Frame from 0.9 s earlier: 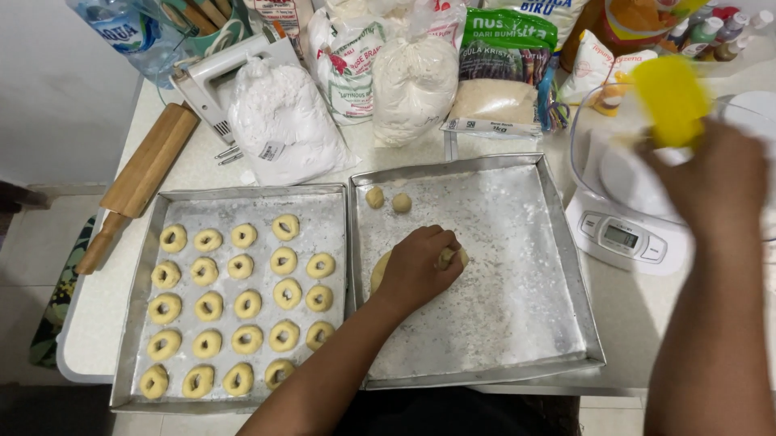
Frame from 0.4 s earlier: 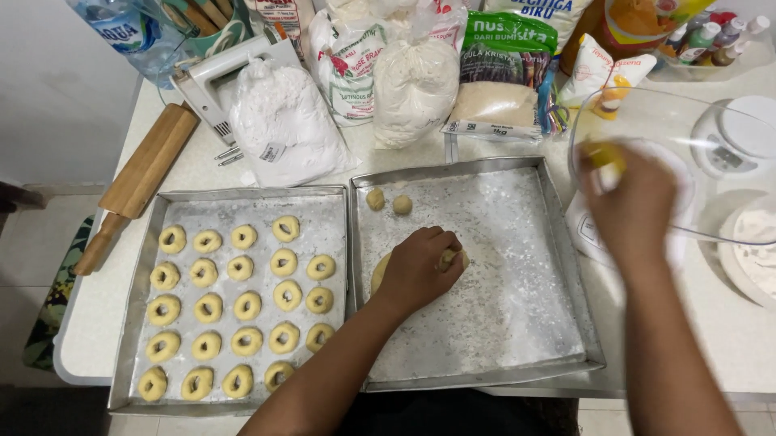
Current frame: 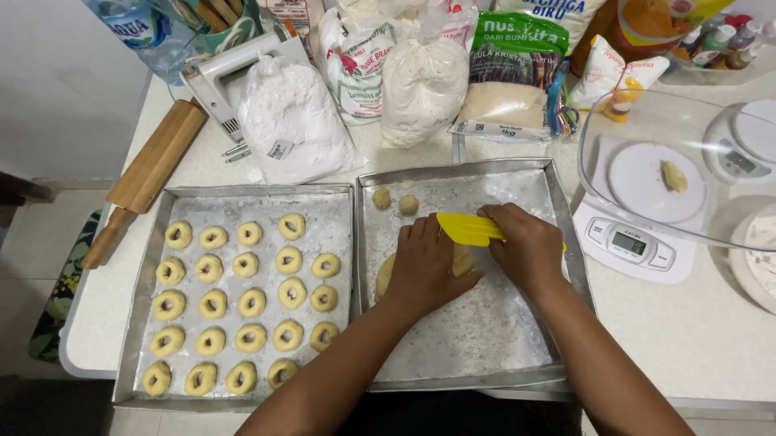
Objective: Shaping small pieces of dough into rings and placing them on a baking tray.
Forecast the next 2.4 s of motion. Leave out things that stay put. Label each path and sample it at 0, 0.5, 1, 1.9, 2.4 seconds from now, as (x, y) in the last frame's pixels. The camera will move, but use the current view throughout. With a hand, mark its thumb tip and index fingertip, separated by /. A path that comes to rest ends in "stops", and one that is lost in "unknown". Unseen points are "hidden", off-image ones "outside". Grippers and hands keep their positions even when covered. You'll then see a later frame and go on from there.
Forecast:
yellow plastic dough scraper: (470, 229) (477, 226) (476, 227) (473, 238) (488, 206)
left hand: (477, 270)/(453, 233) (480, 269)/(445, 241) (468, 264)/(455, 242) (464, 257)/(461, 241) (467, 257)/(463, 246)
right hand: (492, 229)/(484, 212) (495, 232)/(488, 211) (491, 232)/(486, 212) (485, 247)/(469, 238) (488, 242)/(493, 211)

